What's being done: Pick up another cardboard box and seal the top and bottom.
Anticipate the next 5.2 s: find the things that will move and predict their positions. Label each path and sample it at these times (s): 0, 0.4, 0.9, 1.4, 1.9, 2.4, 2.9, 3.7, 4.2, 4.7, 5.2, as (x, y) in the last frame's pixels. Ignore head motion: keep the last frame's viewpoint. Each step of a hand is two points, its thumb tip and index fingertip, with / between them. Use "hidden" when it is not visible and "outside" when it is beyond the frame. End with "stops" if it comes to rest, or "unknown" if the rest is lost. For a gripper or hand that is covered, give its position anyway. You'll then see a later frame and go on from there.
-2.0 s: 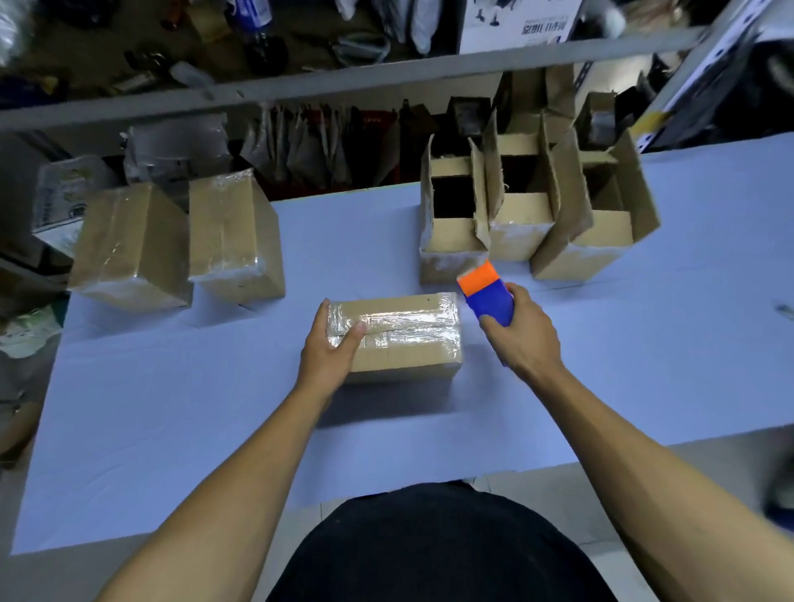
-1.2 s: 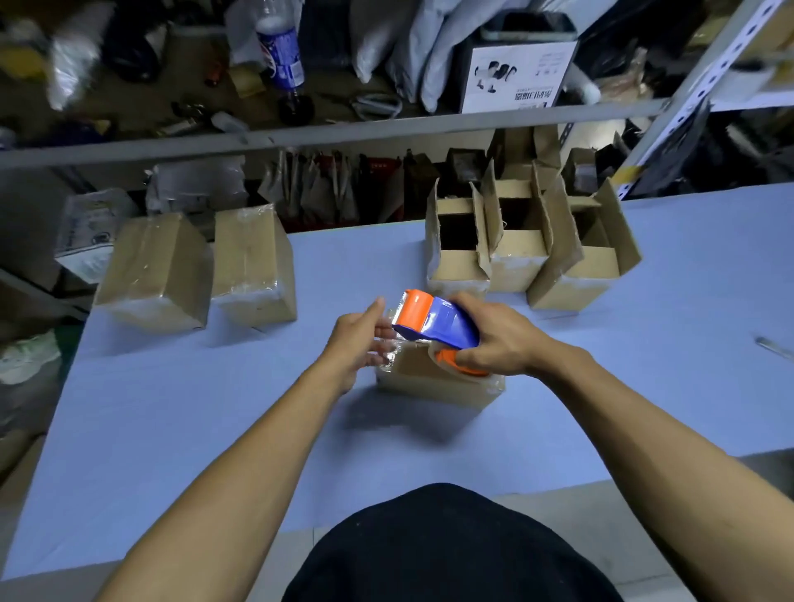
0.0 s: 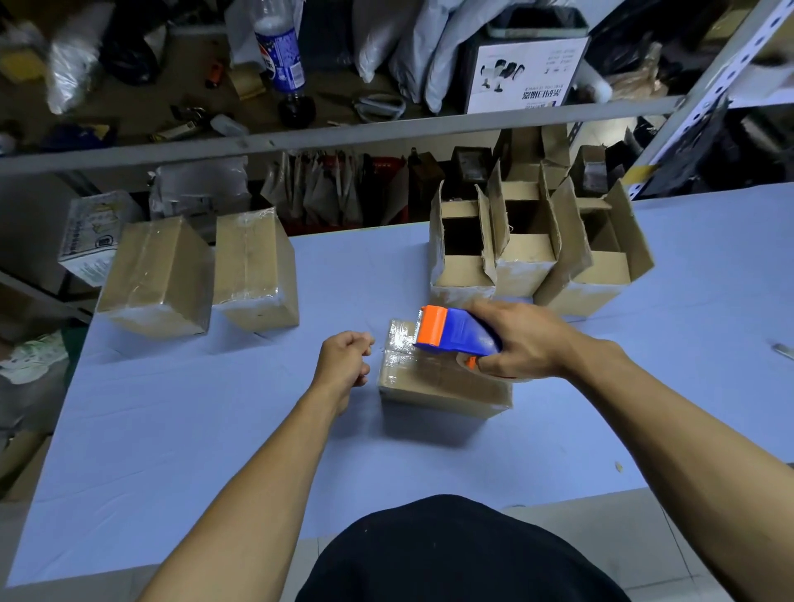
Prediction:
orange and blue tape dispenser: (459, 334) (454, 334) (455, 339) (493, 348) (568, 386) (568, 397) (586, 409) (546, 386) (622, 387) (585, 427) (626, 404)
small cardboard box: (443, 372) (443, 372) (450, 375) (462, 378) (475, 374) (478, 374) (479, 369) (472, 368) (469, 369) stops
left hand: (365, 337)/(373, 344) (378, 341)/(387, 353) (395, 335)/(395, 314) (447, 395)/(419, 315) (453, 397)/(426, 317) (490, 421)/(471, 329) (517, 410)/(517, 348) (508, 415)/(514, 348) (504, 415)/(516, 351) stops
right hand: (468, 358)/(464, 325) (461, 354)/(454, 320) (465, 360)/(458, 311) (502, 368)/(487, 321) (577, 412)/(566, 367) (575, 419)/(566, 377) (592, 436)/(586, 388) (549, 390)/(555, 367) (553, 377)/(544, 363) (564, 405)/(579, 381) (559, 377)/(548, 367)

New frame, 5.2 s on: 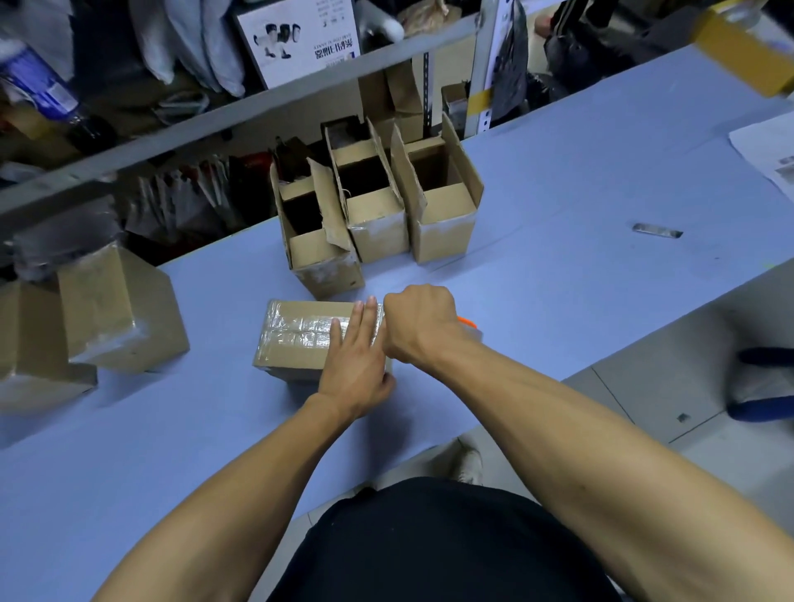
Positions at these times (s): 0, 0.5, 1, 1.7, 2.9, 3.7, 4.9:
orange and blue tape dispenser: (466, 325) (423, 345) (392, 330) (396, 332) (344, 296) (346, 299) (397, 330)
small cardboard box: (318, 339) (319, 341) (314, 340) (307, 348) (323, 416) stops
left hand: (383, 369)/(383, 309) (387, 381)/(388, 317) (384, 373)/(377, 323) (395, 369)/(380, 323) (297, 288)/(319, 307) (319, 296)/(341, 304) (283, 323)/(283, 332)
right hand: (400, 320)/(393, 315) (402, 350)/(414, 326) (403, 328)/(406, 320) (405, 345)/(406, 324) (341, 315)/(335, 260) (339, 314)/(345, 257) (411, 354)/(410, 325)

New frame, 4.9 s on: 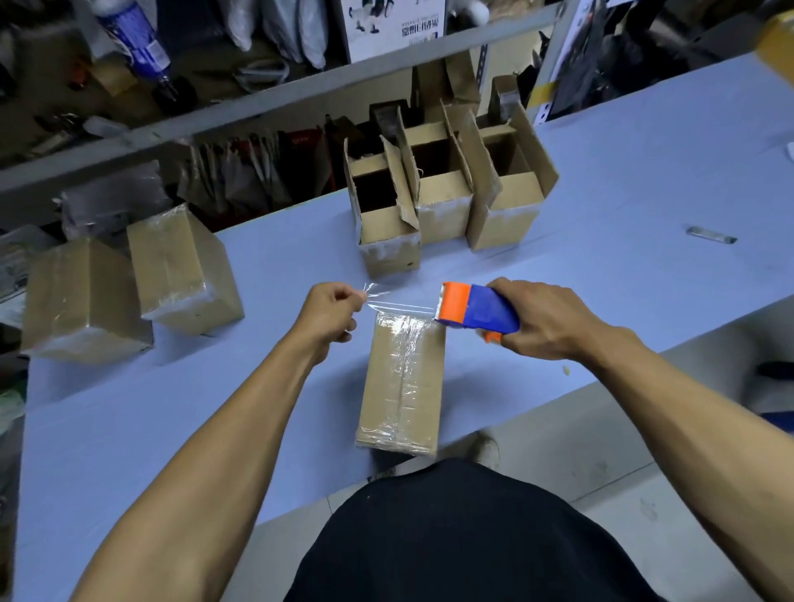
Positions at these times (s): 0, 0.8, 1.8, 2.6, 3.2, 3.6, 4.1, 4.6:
orange and blue tape dispenser: (479, 309) (477, 321) (512, 339) (466, 329) (491, 318) stops
small cardboard box: (402, 382) (398, 377) (424, 375) (423, 383) (419, 382) (403, 395) (349, 305) (355, 305)
left hand: (360, 295)/(360, 303) (371, 306)/(354, 308) (452, 353)/(437, 297) (452, 353)/(431, 303) (393, 311)/(392, 314) (370, 316)/(374, 329) (326, 305)/(312, 297) (327, 292)/(315, 278)
right hand: (490, 333)/(490, 306) (484, 342)/(487, 313) (513, 362)/(513, 303) (472, 342)/(470, 308) (454, 314)/(460, 338) (418, 321)/(419, 328) (374, 289)/(391, 285) (387, 279)/(387, 258)

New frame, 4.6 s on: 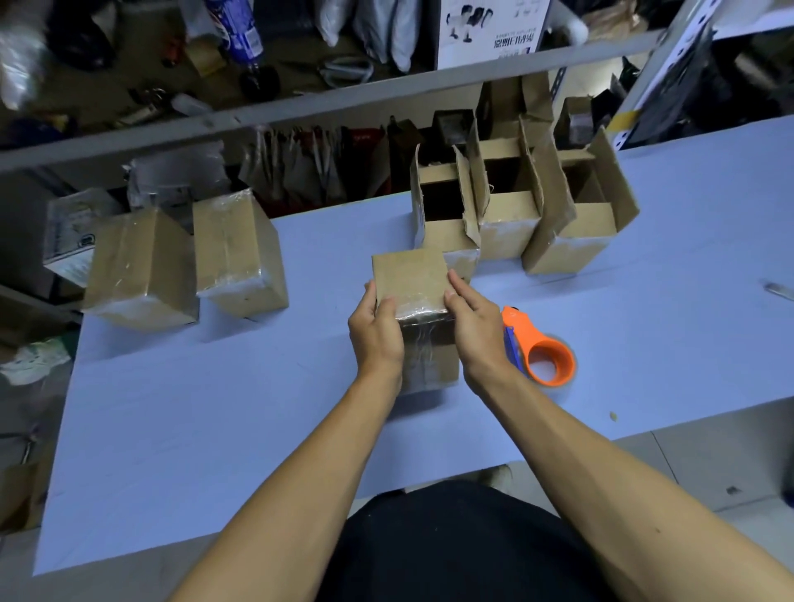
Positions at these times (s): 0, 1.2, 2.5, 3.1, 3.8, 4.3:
orange and blue tape dispenser: (536, 348) (536, 348) (501, 284) (457, 264) (445, 272) (491, 285)
small cardboard box: (417, 318) (427, 325) (431, 363) stops
left hand: (385, 299)/(373, 281) (390, 346)/(381, 301) (431, 346)/(411, 321) (420, 245)/(423, 257) (385, 255)/(393, 271) (353, 291)/(362, 296)
right hand: (449, 294)/(449, 272) (479, 332)/(477, 309) (492, 313)/(518, 283) (456, 301)/(470, 258) (450, 302)/(456, 249) (501, 308)/(496, 270)

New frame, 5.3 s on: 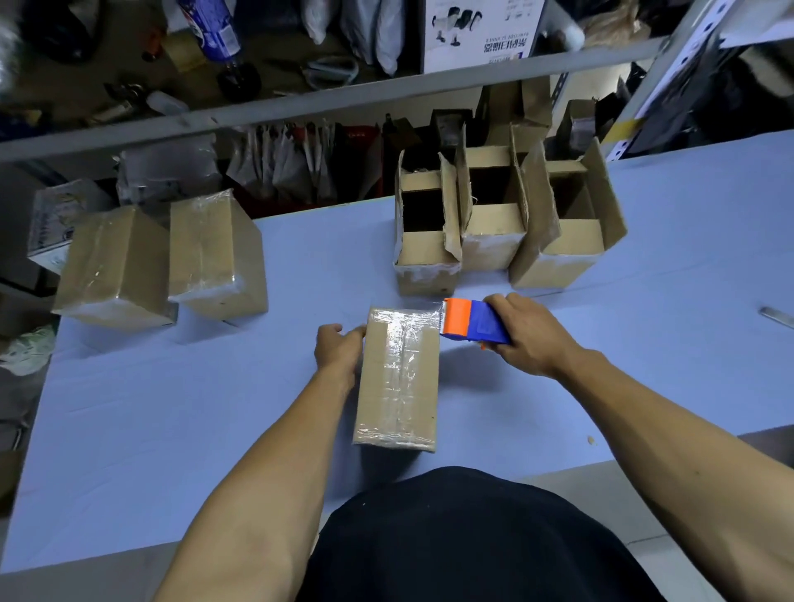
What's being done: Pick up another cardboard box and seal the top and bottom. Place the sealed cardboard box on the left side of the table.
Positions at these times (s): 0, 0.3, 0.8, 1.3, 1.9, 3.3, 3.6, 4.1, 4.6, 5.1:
orange and blue tape dispenser: (475, 321) (484, 328) (504, 343) (453, 328) (478, 342) stops
small cardboard box: (398, 379) (415, 380) (394, 379) (392, 382) (402, 382) (354, 329) (345, 335) (355, 384) (347, 368) (316, 254)
left hand: (367, 322)/(348, 332) (456, 351)/(421, 303) (436, 361)/(428, 304) (435, 362)/(422, 307) (389, 311)/(377, 296) (349, 317)/(308, 294) (308, 321)/(293, 299) (338, 354)/(335, 338) (329, 344)/(302, 316) (298, 232)/(275, 215)
right hand: (485, 343)/(488, 314) (491, 351)/(506, 324) (504, 354)/(504, 301) (457, 342)/(462, 303) (485, 339)/(481, 340) (364, 309)/(378, 288) (362, 299)/(358, 285) (369, 341)/(362, 338) (344, 339)/(362, 312) (304, 222)/(323, 211)

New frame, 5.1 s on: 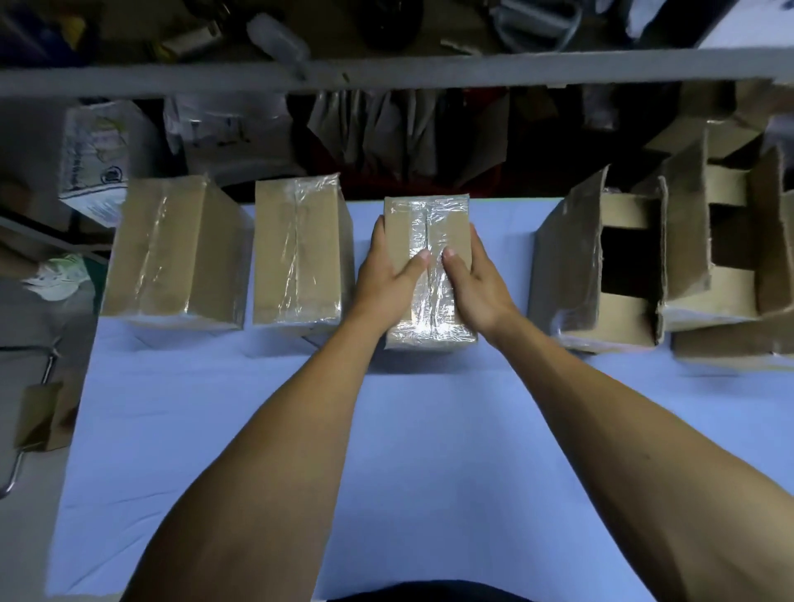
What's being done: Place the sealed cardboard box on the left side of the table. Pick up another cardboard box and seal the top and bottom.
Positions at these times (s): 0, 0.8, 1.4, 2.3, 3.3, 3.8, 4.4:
orange and blue tape dispenser: (648, 450) (648, 450) (648, 450) (648, 450) (777, 420) (663, 457) (674, 438)
small cardboard box: (428, 271) (411, 253) stops
small cardboard box: (602, 267) (602, 267) (580, 310) (544, 416) (599, 434) (629, 474) (674, 507)
left hand: (427, 254)/(392, 219) (576, 299)/(573, 240) (555, 349)/(585, 308) (584, 429)/(533, 377) (612, 426)/(541, 361) (604, 441)/(554, 416) (579, 414)/(592, 417)
right hand: (445, 249)/(459, 224) (661, 332)/(665, 290) (682, 371)/(686, 325) (599, 421)/(584, 407) (741, 443)/(766, 387) (661, 488)/(666, 421) (671, 462)/(662, 387)

